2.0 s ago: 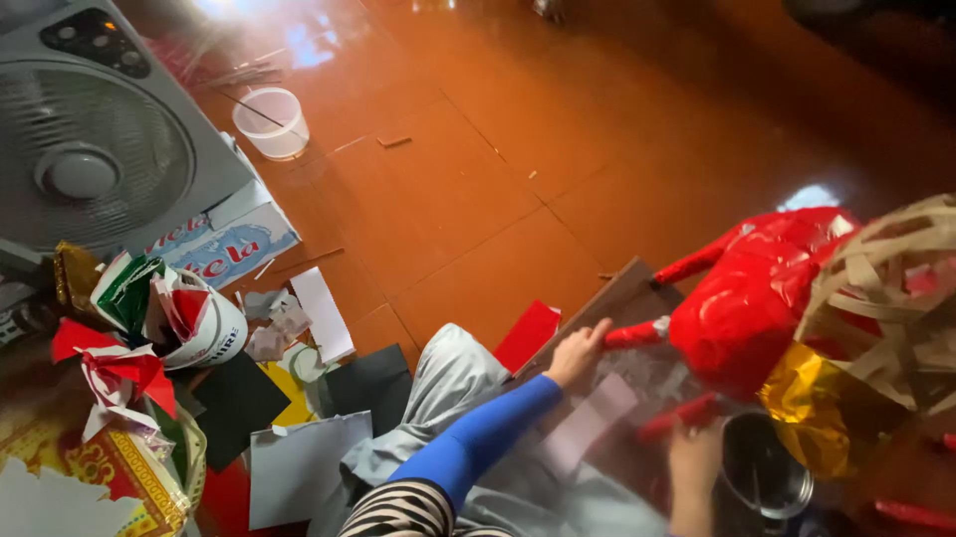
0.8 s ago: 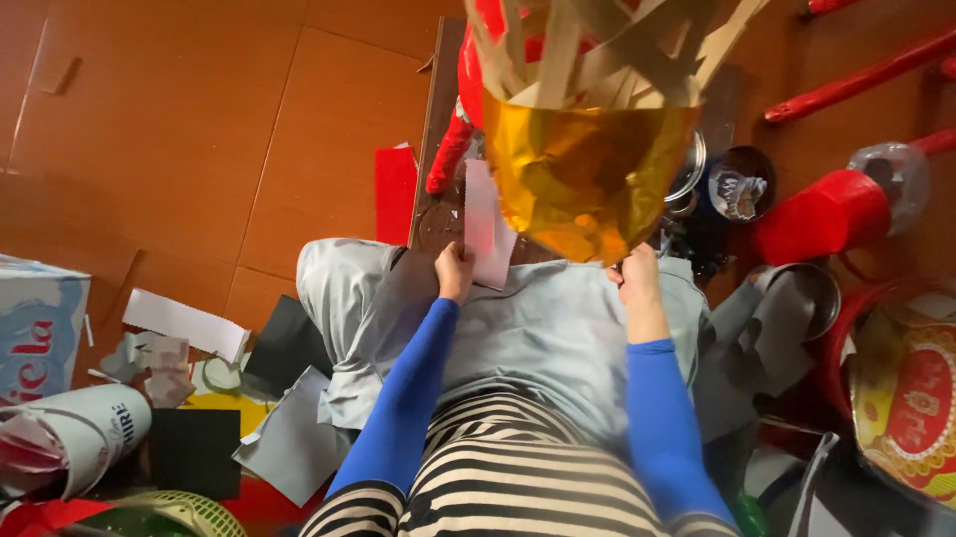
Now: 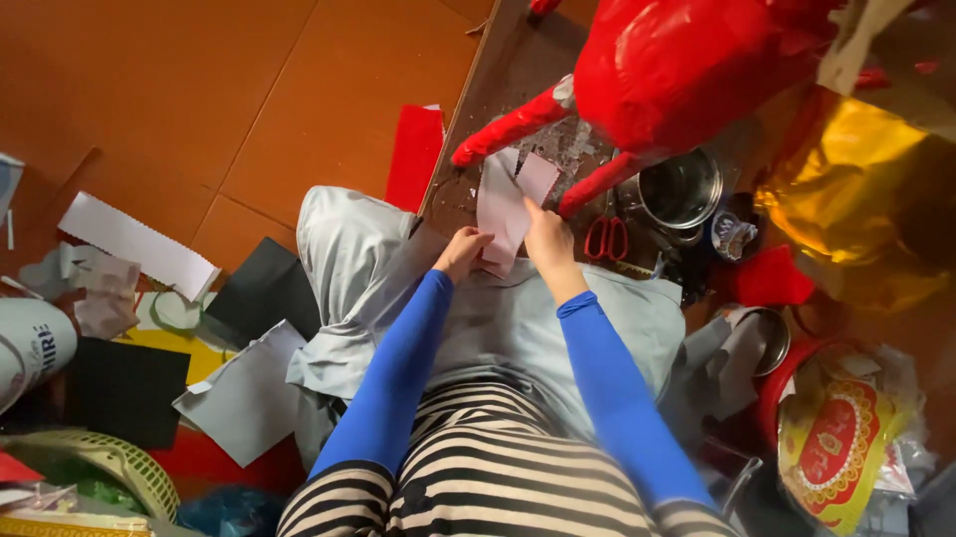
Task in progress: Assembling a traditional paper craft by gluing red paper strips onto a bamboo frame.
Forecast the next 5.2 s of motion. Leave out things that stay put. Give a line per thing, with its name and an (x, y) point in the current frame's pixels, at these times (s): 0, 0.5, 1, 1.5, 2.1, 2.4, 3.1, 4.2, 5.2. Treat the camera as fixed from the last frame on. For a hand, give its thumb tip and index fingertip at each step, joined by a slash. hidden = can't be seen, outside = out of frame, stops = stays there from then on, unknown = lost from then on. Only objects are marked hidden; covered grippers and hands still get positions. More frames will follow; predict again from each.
red paper horse with woven bamboo head: (732, 67) (732, 67) (732, 67) (732, 67) (732, 67) (732, 67) (732, 67) outside outside
thin glue stick applicator: hidden (511, 283) (537, 197) (527, 200) (670, 205) (670, 205) (670, 205) hidden hidden
red paper strip with pale back: (497, 209) (507, 187) (509, 199) (498, 208) (489, 213) (518, 241) (584, 203) outside outside
left hand: (492, 230)/(492, 233) (496, 223)/(503, 226) (499, 231)/(503, 240) (491, 239)/(503, 242) (489, 245)/(493, 223) (500, 267)/(516, 234) (568, 253)/(586, 248) outside outside
right hand: (537, 221)/(527, 197) (534, 318)/(530, 302) (551, 241)/(550, 219) (544, 246)/(541, 219) (661, 259)/(674, 240) (593, 249)/(577, 237) (614, 234)/(558, 225) outside outside

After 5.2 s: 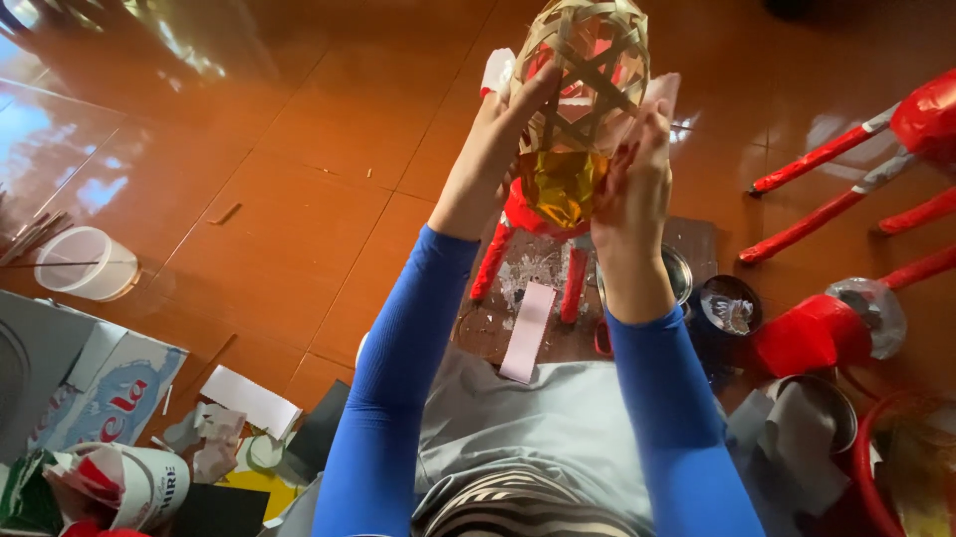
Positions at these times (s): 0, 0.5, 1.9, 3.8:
red paper horse with woven bamboo head: (572, 127) (576, 129) (580, 148) (566, 192)
left hand: (547, 71)/(567, 57) (546, 69)/(550, 48) (526, 81)/outside (511, 275)/(508, 252)
right hand: (656, 105)/(624, 80) (684, 100)/(652, 65) (696, 41)/(723, 3) (657, 156)/(658, 141)

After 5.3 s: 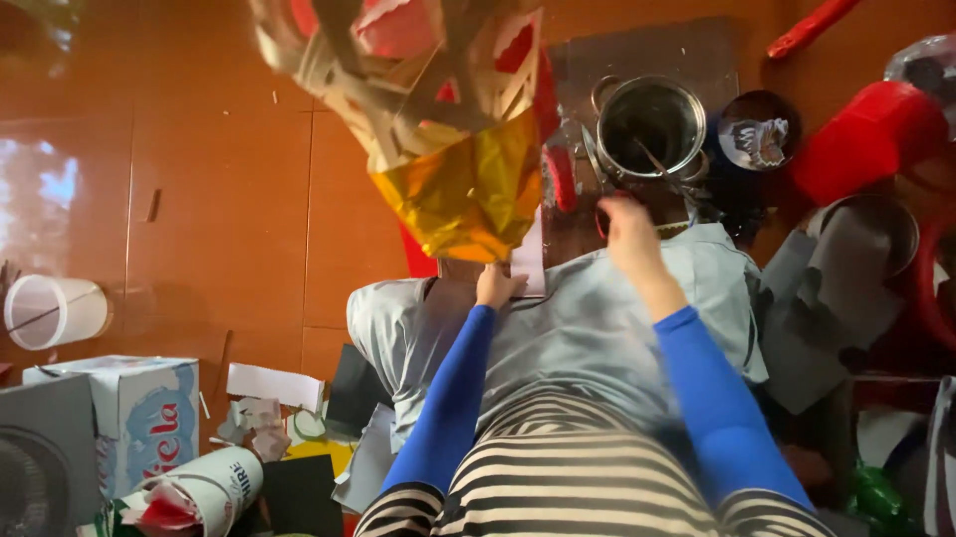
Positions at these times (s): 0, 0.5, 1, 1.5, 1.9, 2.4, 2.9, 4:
thin glue stick applicator: (654, 161) (621, 161) (660, 214) (519, 237) (522, 260) (548, 312) (579, 308) (592, 316)
red paper strip with pale back: (529, 254) (525, 234) (514, 233) (521, 244) (528, 244) (521, 233) (521, 235) (507, 253)
left hand: (526, 274)/(503, 260) (522, 264)/(511, 271) (514, 268)/(510, 265) (516, 267)/(518, 272) (531, 277)/(536, 275) (516, 261)/(529, 257) (518, 262)/(532, 258) (510, 267)/(523, 264)
right hand: (615, 222)/(605, 205) (641, 206)/(643, 182) (676, 232)/(662, 227) (555, 260)/(545, 247) (558, 291)/(548, 275) (578, 338)/(574, 324) (601, 324)/(595, 313) (613, 325)/(609, 309)

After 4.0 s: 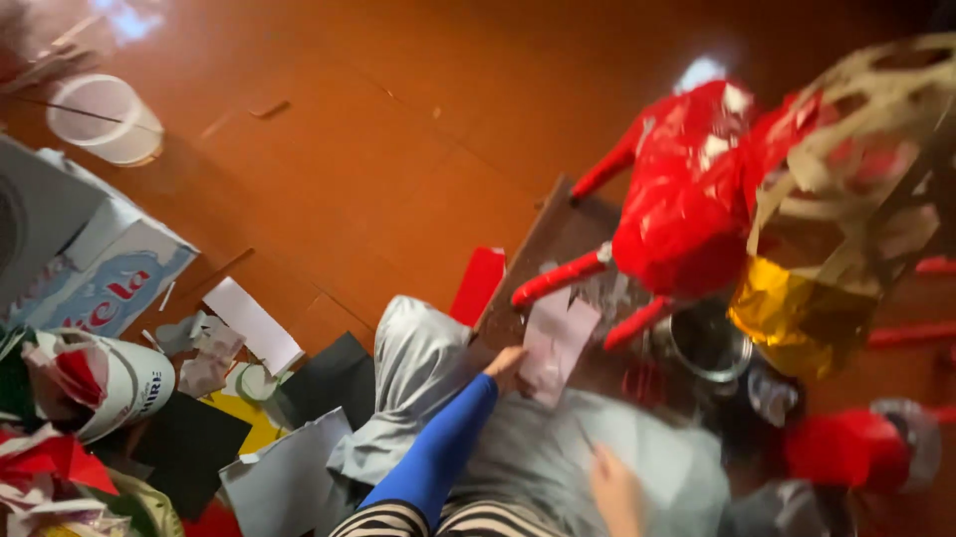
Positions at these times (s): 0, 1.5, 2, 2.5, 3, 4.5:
thin glue stick applicator: (584, 436) (666, 403) (668, 400) (667, 400) (661, 393) (712, 349)
red paper strip with pale back: (545, 337) (546, 329) (548, 333) (549, 331) (545, 328) (605, 367)
left hand: (541, 350)/(548, 355) (539, 348)/(546, 343) (542, 351)/(553, 340) (535, 356)/(547, 342) (536, 351)/(543, 338) (545, 375)/(567, 353)
right hand: (599, 455)/(600, 439) (684, 415)/(687, 409) (684, 414)/(688, 407) (683, 416)/(686, 410) (677, 404)/(682, 399) (673, 337)/(629, 325)

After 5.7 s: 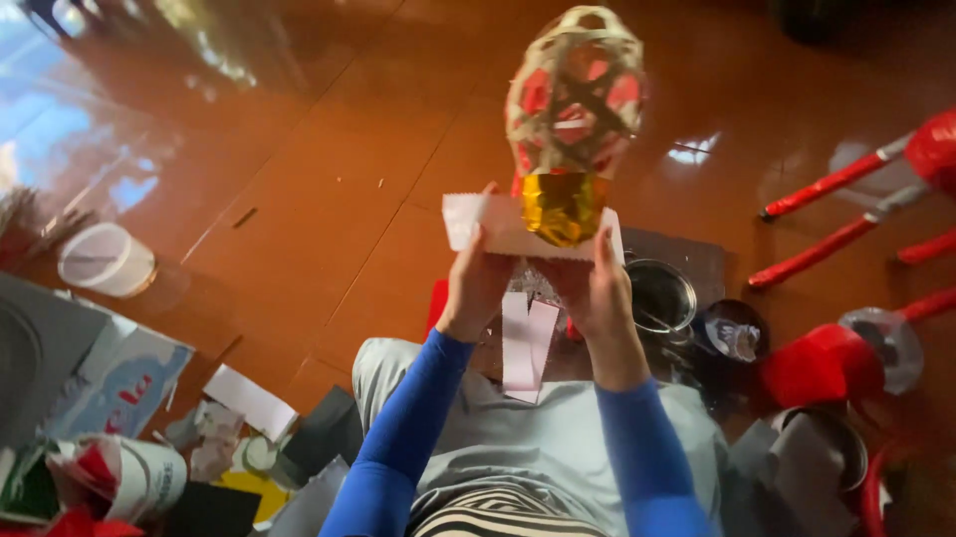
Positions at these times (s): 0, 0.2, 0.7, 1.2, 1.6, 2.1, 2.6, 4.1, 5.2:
red paper horse with woven bamboo head: (568, 142) (568, 142) (558, 135) (579, 134) (584, 130) (590, 131) (581, 135) (582, 142) (579, 146)
red paper strip with pale back: (515, 227) (510, 196) (503, 171) (496, 167) (498, 149) (507, 142) (503, 144) (529, 152) (538, 153)
left hand: (482, 223)/(503, 190) (481, 188)/(510, 156) (483, 166)/(521, 144) (536, 168)/(563, 156) (574, 173)/(591, 168) (572, 172)/(574, 142) (564, 172)/(570, 150) (568, 179)/(510, 105) (528, 161)/(508, 117)
right hand: (613, 225)/(568, 201) (625, 202)/(589, 183) (639, 174)/(599, 166) (638, 161)/(599, 173) (630, 162)/(619, 168) (640, 159)/(651, 129) (639, 187)/(659, 146) (629, 147)/(665, 102) (616, 152)/(642, 102)

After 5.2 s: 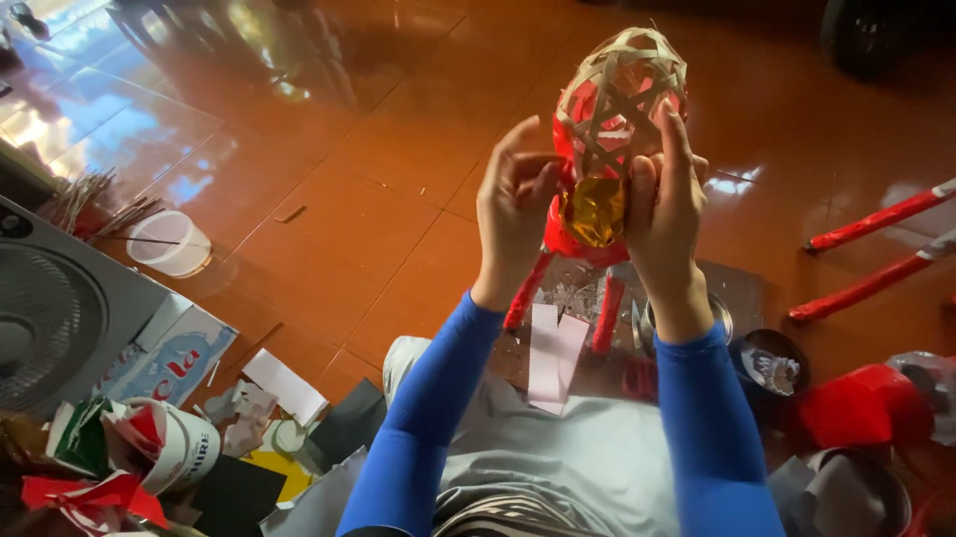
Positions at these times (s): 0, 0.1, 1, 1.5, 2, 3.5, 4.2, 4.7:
red paper horse with woven bamboo head: (605, 157) (607, 158) (601, 174) (605, 172) (611, 214) (570, 215) stops
thin glue stick applicator: hidden hidden hidden (690, 321) (690, 321) (562, 376) (552, 390) (583, 386)
left hand: (554, 165)/(536, 124) (564, 154)/(532, 116) (552, 149)/(613, 160) (565, 230)/(586, 223) (543, 283)/(544, 290) (543, 381)/(545, 389) (549, 402)/(551, 402) (551, 392)/(563, 392)

